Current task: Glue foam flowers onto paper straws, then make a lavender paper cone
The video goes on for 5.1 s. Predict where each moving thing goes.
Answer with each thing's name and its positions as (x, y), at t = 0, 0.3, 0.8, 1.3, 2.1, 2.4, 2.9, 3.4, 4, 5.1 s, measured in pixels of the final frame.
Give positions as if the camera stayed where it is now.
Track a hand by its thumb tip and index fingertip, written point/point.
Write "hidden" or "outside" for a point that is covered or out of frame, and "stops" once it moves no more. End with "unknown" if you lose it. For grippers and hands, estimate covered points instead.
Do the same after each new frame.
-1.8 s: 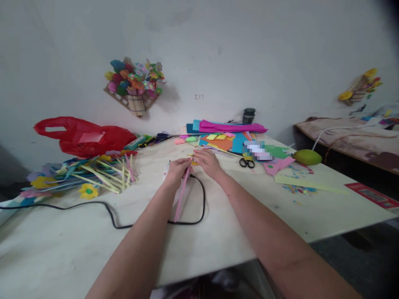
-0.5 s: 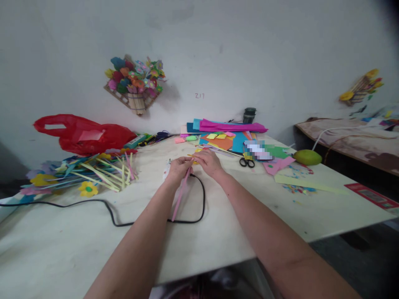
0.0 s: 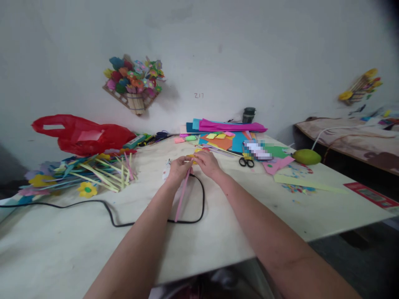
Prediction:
pink paper straw with yellow foam flower: (188, 175) (186, 175) (186, 175) (186, 174) (185, 173) (187, 171) (191, 165) (202, 153) (201, 167) (196, 163)
left hand: (196, 160)/(194, 161) (194, 159)/(192, 160) (193, 158)/(191, 161) (192, 157)/(190, 160) (189, 156)/(188, 157) (187, 155)/(186, 154) (184, 153)/(183, 149) (173, 149)/(179, 149) (180, 152)/(179, 155) (184, 152)/(183, 159)
right hand: (193, 158)/(191, 158) (196, 158)/(192, 150) (201, 156)/(197, 149) (193, 158)/(191, 163) (222, 146)/(219, 151) (196, 156)/(195, 161) (187, 161)/(187, 166) (199, 150)/(198, 157) (197, 170)/(197, 171) (191, 162)/(191, 165)

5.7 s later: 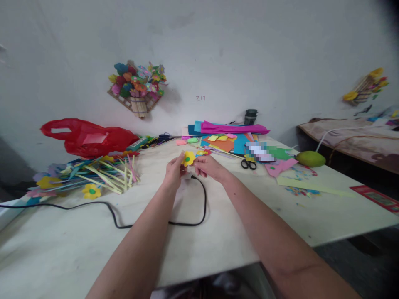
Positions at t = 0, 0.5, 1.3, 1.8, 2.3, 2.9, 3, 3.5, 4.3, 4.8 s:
left hand: (185, 153)/(185, 160) (188, 154)/(184, 161) (190, 156)/(186, 160) (190, 159)/(185, 159) (191, 159)/(185, 160) (191, 159)/(185, 160) (190, 159)/(185, 160) (188, 156)/(182, 158) (185, 151)/(179, 152) (193, 158)/(174, 144)

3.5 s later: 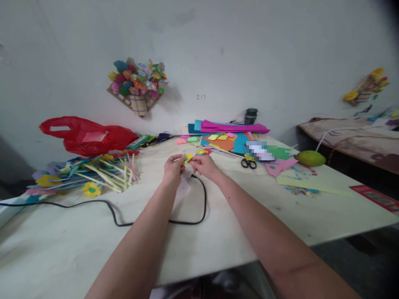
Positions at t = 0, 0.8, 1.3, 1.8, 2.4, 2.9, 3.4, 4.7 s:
pink paper straw with yellow foam flower: (194, 164) (196, 162) (196, 160) (195, 162) (202, 153) (208, 149) (208, 151) (175, 158)
left hand: (188, 155)/(182, 157) (185, 150)/(179, 150) (193, 157)/(174, 143) (176, 148)/(173, 151) (192, 155)/(185, 160) (207, 171)/(201, 171) (159, 151)/(157, 157) (163, 147)/(161, 148)
right hand: (190, 162)/(189, 166) (193, 159)/(194, 165) (193, 161)/(194, 166) (193, 161)/(193, 166) (199, 153)/(200, 158) (205, 147)/(204, 150) (205, 150)/(205, 154) (194, 171)/(199, 175)

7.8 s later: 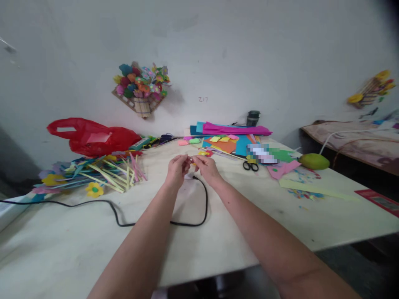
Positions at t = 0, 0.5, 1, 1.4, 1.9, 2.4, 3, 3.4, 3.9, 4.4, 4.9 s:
left hand: (189, 156)/(189, 159) (192, 158)/(191, 164) (196, 158)/(195, 163) (197, 157)/(198, 159) (198, 159)/(190, 163) (204, 158)/(202, 165) (215, 155)/(211, 162) (214, 155)/(211, 162) (210, 154)/(207, 161) (191, 153)/(185, 159) (182, 158)/(183, 163)
right hand: (193, 158)/(190, 161) (193, 160)/(195, 161) (197, 161)/(199, 162) (199, 155)/(202, 159) (214, 144)/(214, 150) (234, 146)/(234, 150) (255, 156)/(268, 152) (252, 155)/(264, 149) (253, 154)/(265, 145) (238, 145)/(239, 146) (223, 155)/(221, 153)

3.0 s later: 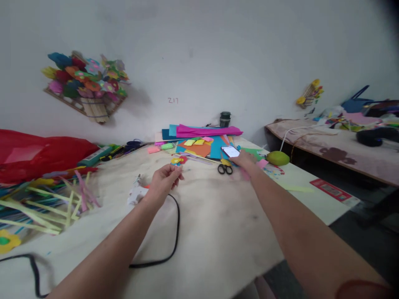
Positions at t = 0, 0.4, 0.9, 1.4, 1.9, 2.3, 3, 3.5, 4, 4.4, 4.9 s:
lavender paper straw: (201, 159) (201, 159) (201, 159) (201, 159) (201, 159) (201, 159) (201, 159) (201, 159) (201, 159) (194, 158) (200, 177)
left hand: (184, 168)/(181, 175) (183, 167)/(181, 175) (178, 166)/(175, 174) (155, 167)/(148, 175) (145, 175)/(148, 180) (164, 182)/(164, 187) (166, 184)/(166, 188) (165, 184)/(165, 187) (163, 183)/(163, 186) (163, 183)/(163, 186) (168, 180)/(168, 184)
right hand: (229, 159)/(240, 153) (226, 157)/(236, 150) (227, 157)/(237, 146) (211, 149)/(213, 150) (198, 161)/(195, 159) (205, 162)/(206, 160) (204, 159)/(203, 159) (203, 163)/(200, 159) (204, 163)/(202, 159) (202, 165)/(201, 162) (200, 178)/(202, 176)

